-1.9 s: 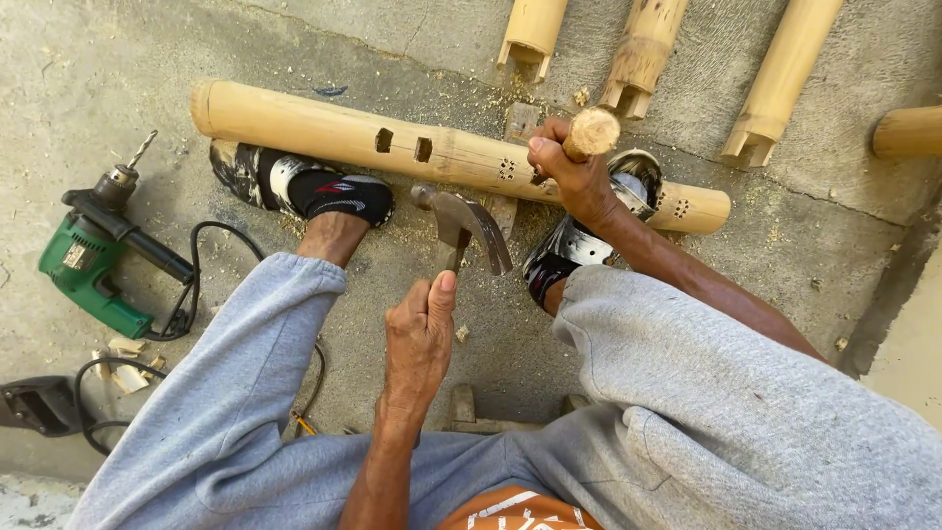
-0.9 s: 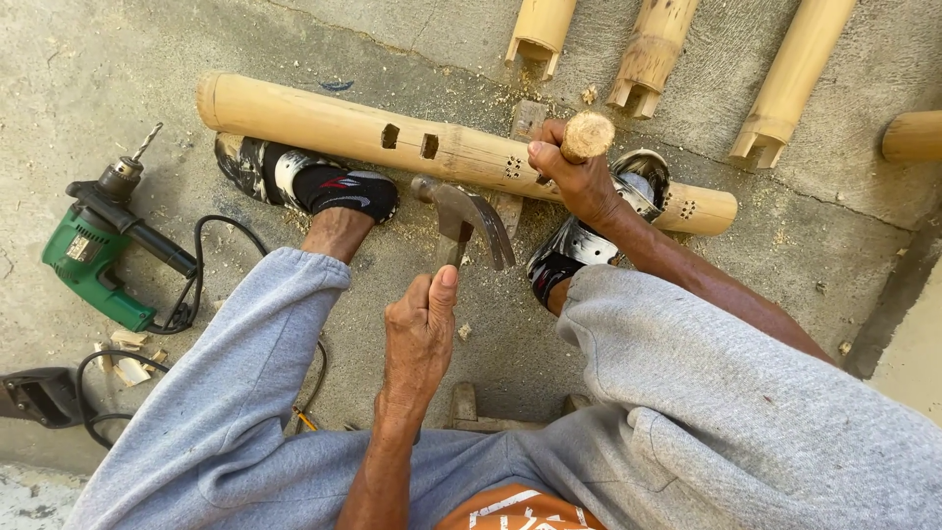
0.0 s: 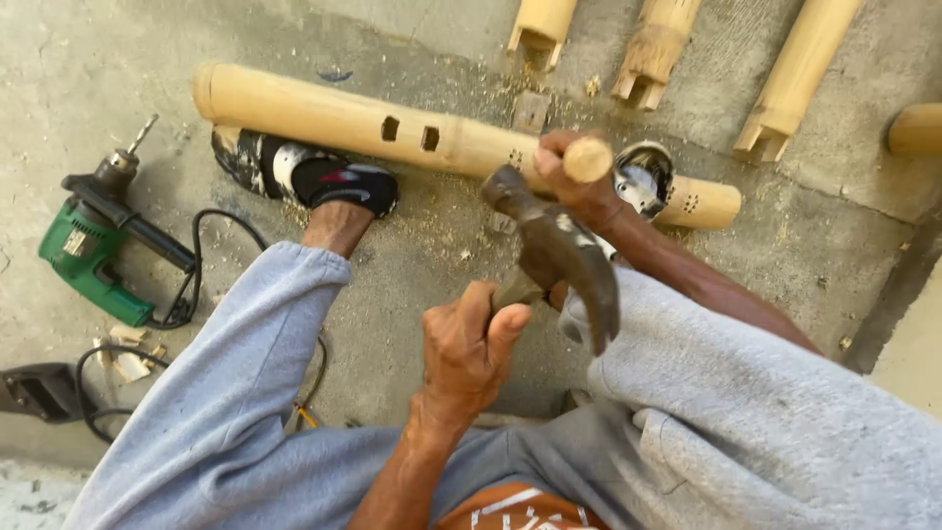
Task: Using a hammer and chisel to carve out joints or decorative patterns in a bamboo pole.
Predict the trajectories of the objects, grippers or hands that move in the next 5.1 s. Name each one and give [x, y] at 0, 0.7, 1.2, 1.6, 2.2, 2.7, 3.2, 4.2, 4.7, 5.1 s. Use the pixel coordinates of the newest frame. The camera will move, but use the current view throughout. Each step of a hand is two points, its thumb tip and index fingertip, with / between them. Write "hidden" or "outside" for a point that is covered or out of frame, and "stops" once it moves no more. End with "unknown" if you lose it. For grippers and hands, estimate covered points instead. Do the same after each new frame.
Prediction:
claw hammer: [539, 268] [460, 226] [510, 217] [535, 187] [498, 186] [509, 185] [553, 169] [528, 162] [582, 108] [617, 87]
wooden-handled chisel: [578, 162] [586, 131] [561, 153] [572, 138] [591, 111] [578, 131] [582, 122] [590, 103] [592, 108] [594, 110]
left hand: [519, 299]/[494, 308] [454, 273]/[464, 302] [502, 257]/[486, 280] [531, 232]/[502, 261] [489, 230]/[477, 268] [499, 232]/[484, 276] [537, 222]/[507, 254] [516, 206]/[494, 253] [563, 169]/[526, 217] [594, 139]/[538, 182]
right hand: [532, 168]/[543, 180] [544, 129]/[556, 150] [478, 122]/[492, 132] [477, 140]/[487, 140] [550, 102]/[561, 129] [534, 128]/[544, 140] [510, 171]/[519, 179] [549, 101]/[564, 124] [556, 120]/[560, 104] [523, 138]/[530, 139]

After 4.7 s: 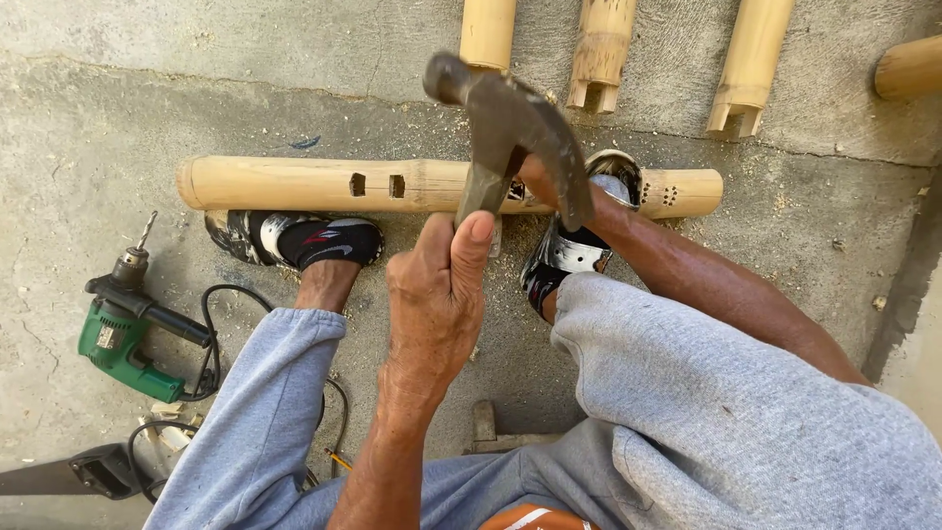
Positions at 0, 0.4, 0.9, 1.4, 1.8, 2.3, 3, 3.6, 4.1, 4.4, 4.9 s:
claw hammer: [493, 162] [526, 133] [478, 156] [478, 189] [480, 189] [521, 188] [468, 211] [486, 208] [542, 187] [535, 206] [455, 184]
wooden-handled chisel: [544, 128] [548, 129] [554, 130] [540, 127] [535, 138] [548, 147] [566, 161] [560, 151] [573, 128] [582, 111] [601, 77]
left hand: [479, 228]/[467, 268] [509, 189]/[476, 231] [469, 206]/[470, 249] [465, 239]/[456, 281] [468, 242]/[461, 286] [507, 241]/[478, 277] [462, 258]/[458, 295] [477, 258]/[463, 299] [525, 237]/[490, 269] [521, 243]/[487, 277] [452, 237]/[446, 279]
right hand: [523, 138]/[525, 121] [487, 168]/[496, 165] [515, 133]/[515, 127] [501, 143]/[505, 147] [500, 160]/[496, 158] [486, 196]/[496, 182] [518, 152]/[534, 176] [513, 150]/[530, 175] [499, 177]/[511, 182] [490, 185]/[504, 166] [548, 97]/[547, 110]

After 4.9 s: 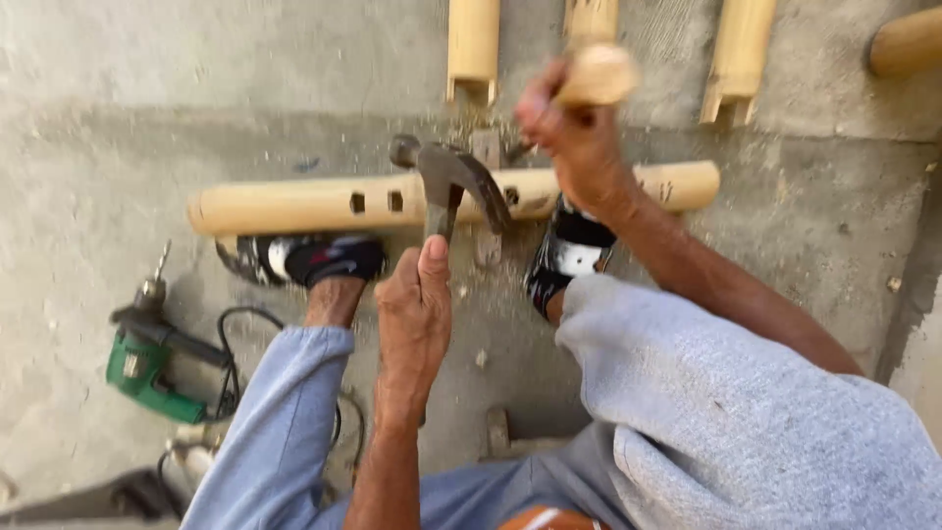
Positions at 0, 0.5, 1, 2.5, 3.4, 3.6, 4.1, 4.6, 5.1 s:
claw hammer: [442, 203] [487, 174] [561, 114] [467, 190] [440, 244] [464, 253] [408, 292] [424, 295] [421, 295]
wooden-handled chisel: [575, 93] [556, 124] hidden [521, 143] [523, 162] [513, 196] [500, 116] [514, 121] [531, 99]
left hand: [441, 255]/[439, 295] [475, 220]/[459, 268] [539, 175]/[497, 222] [454, 244]/[446, 286] [430, 291]/[446, 321] [454, 294]/[454, 319] [402, 324]/[430, 352] [418, 329]/[443, 357] [413, 329]/[442, 355]
right hand: [525, 115]/[527, 126] [527, 121]/[528, 135] [530, 133]/[521, 142] [478, 179]/[479, 164] [481, 180]/[499, 184] [470, 225]/[479, 212] [479, 129]/[485, 111] [467, 123]/[482, 136] [520, 71]/[525, 78]

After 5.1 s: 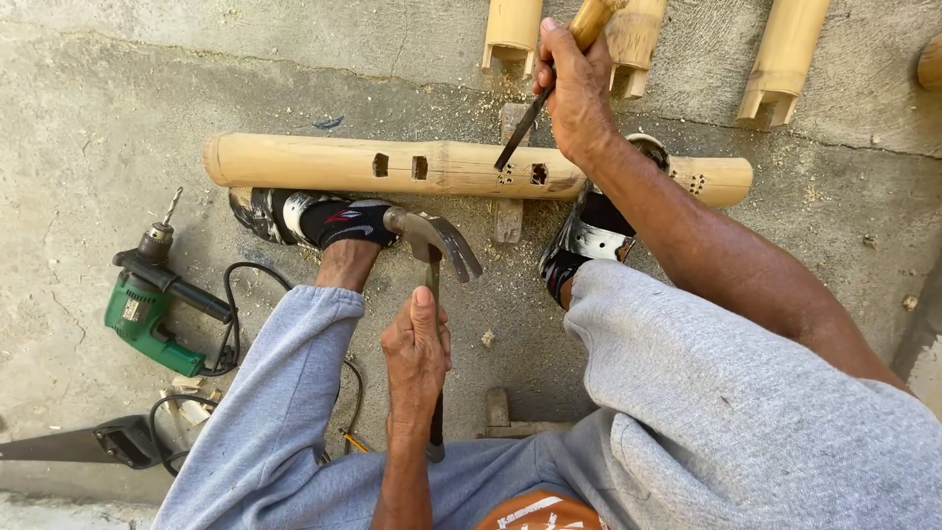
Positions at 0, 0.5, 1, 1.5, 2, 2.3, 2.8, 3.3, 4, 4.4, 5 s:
claw hammer: [430, 262] [428, 263] [430, 264] [429, 264] [435, 212] [518, 162] [435, 238] [395, 264] [405, 265] [405, 261] [478, 196]
wooden-handled chisel: [559, 62] [516, 90] [512, 107] [518, 107] [519, 125] [519, 92] [518, 36] [529, 85] [519, 105] [514, 112] [500, 140]
left hand: [420, 296]/[447, 324] [417, 295]/[444, 325] [420, 296]/[447, 325] [418, 296]/[446, 326] [431, 261]/[441, 292] [500, 210]/[463, 247] [433, 276]/[436, 307] [393, 300]/[421, 325] [402, 303]/[429, 326] [401, 299]/[428, 322] [471, 261]/[447, 283]
right hand: [551, 29]/[555, 37] [469, 92]/[490, 106] [462, 114]/[485, 126] [467, 115]/[491, 130] [470, 123]/[492, 140] [472, 143]/[489, 138] [478, 37]/[487, 62] [480, 79]/[497, 103] [472, 106]/[492, 125] [468, 114]/[491, 132] [448, 170]/[453, 152]

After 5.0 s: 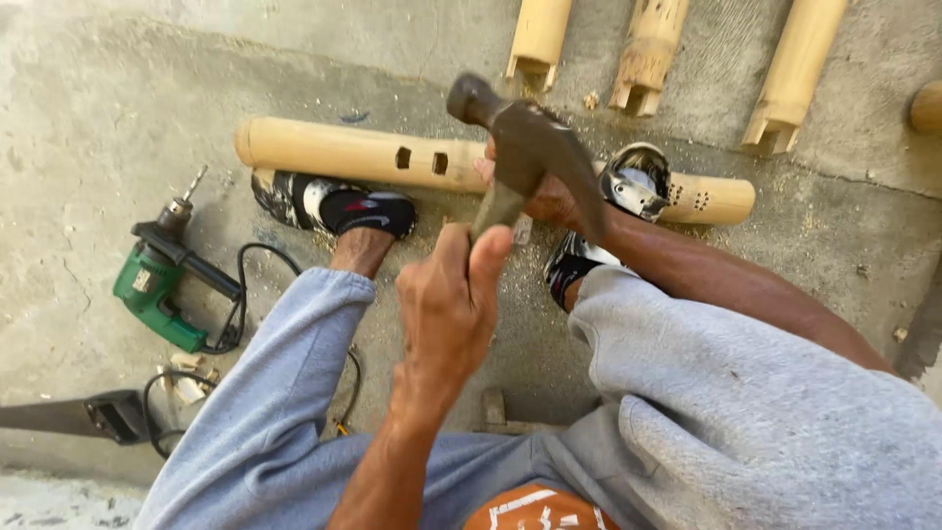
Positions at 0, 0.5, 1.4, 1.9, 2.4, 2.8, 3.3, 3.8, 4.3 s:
claw hammer: [514, 177] [439, 254] [442, 266] [444, 259] [443, 260] [442, 252] [443, 246] [448, 235] [515, 161]
wooden-handled chisel: [527, 147] [516, 166] [562, 100] [598, 116] [596, 126] [596, 131] [595, 129] [593, 131] hidden
left hand: [503, 233]/[475, 258] [442, 293]/[450, 321] [434, 288]/[457, 321] [434, 285]/[460, 318] [436, 286]/[460, 318] [434, 279]/[459, 310] [436, 274]/[458, 306] [441, 266]/[462, 298] [494, 223]/[482, 240]
right hand: [478, 166]/[484, 151] [537, 208]/[555, 149] [510, 107]/[527, 118] [556, 109]/[565, 134] [554, 112]/[565, 142] [553, 114]/[561, 143] [556, 114]/[560, 143] [553, 116]/[561, 145] [523, 143]/[533, 153]

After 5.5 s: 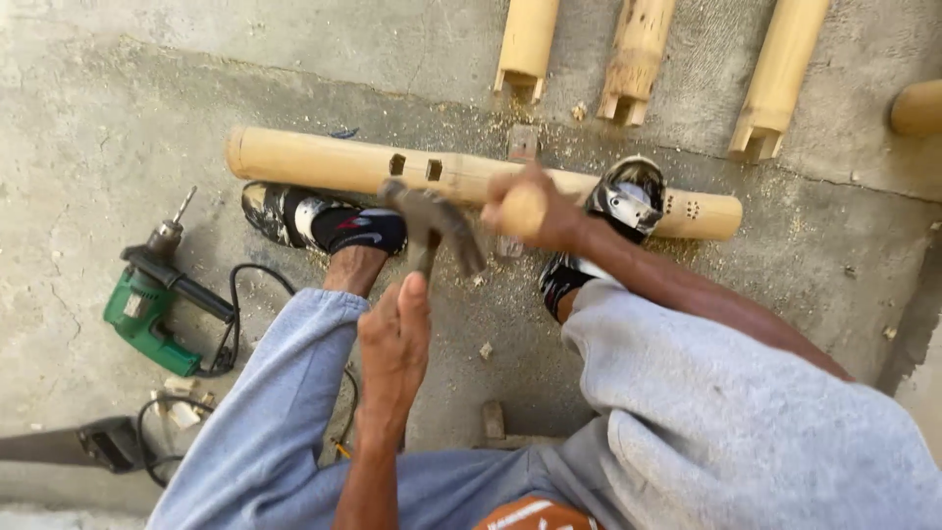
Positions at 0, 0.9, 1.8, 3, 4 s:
claw hammer: [425, 243] [457, 201] [541, 129] [436, 251] [466, 200]
wooden-handled chisel: [520, 209] [578, 135] hidden [553, 119] [559, 132]
left hand: [416, 277]/[418, 313] [447, 241]/[451, 281] [525, 176]/[483, 208] [429, 279]/[447, 316] [460, 237]/[462, 278]
right hand: [493, 193]/[503, 180] [540, 121]/[551, 143] [499, 116]/[510, 121] [522, 117]/[529, 124] [524, 130]/[535, 143]

